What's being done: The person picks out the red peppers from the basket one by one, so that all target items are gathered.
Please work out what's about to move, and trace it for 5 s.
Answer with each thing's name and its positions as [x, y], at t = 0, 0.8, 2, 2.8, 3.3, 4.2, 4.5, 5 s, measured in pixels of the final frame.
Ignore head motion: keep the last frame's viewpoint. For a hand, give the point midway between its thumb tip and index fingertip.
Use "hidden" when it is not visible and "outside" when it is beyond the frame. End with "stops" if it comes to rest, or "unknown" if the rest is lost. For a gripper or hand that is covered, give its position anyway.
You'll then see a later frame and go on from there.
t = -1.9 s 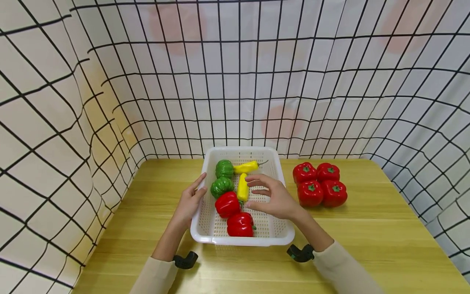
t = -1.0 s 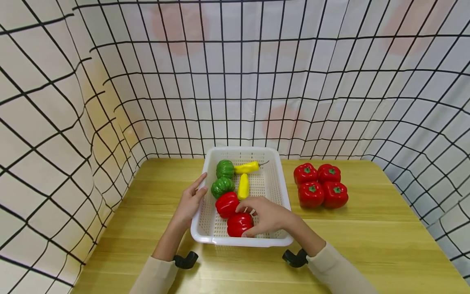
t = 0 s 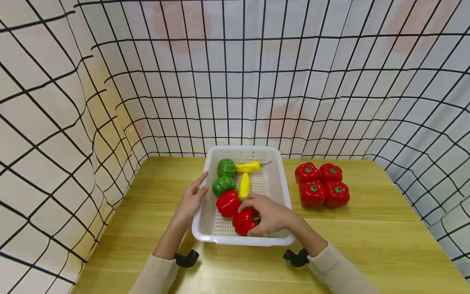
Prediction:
red bell pepper: [245, 221] [249, 209] [275, 193] [310, 194] [320, 202] [316, 216] stops
right hand: [246, 224] [246, 210] [277, 192] [313, 192] [322, 200] [319, 213] [321, 215] [327, 209]

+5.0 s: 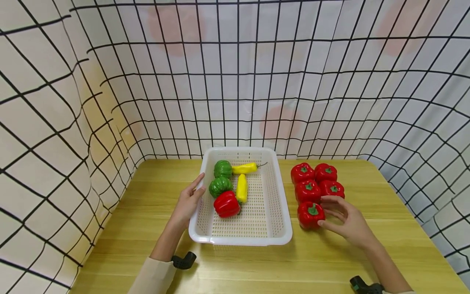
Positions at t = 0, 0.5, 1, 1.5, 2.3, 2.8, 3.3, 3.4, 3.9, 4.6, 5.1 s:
red bell pepper: [227, 204] [227, 204] [227, 204] [227, 204] [227, 204] [227, 207] [233, 211] [235, 210] [239, 204] [243, 195] [254, 191]
right hand: [323, 208] [315, 190] [285, 181] [253, 182] [234, 198] [235, 205] [238, 208] [239, 208] [238, 204] [243, 195] [255, 190]

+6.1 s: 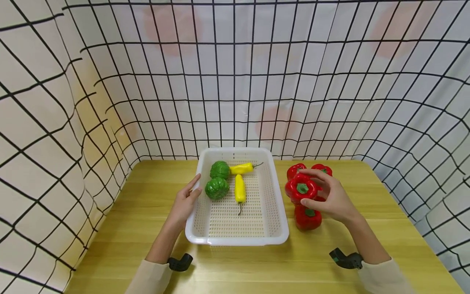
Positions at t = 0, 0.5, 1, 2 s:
red bell pepper: [302, 189] [334, 195] [343, 204] [336, 215]
right hand: [304, 185] [335, 191] [344, 199] [339, 208]

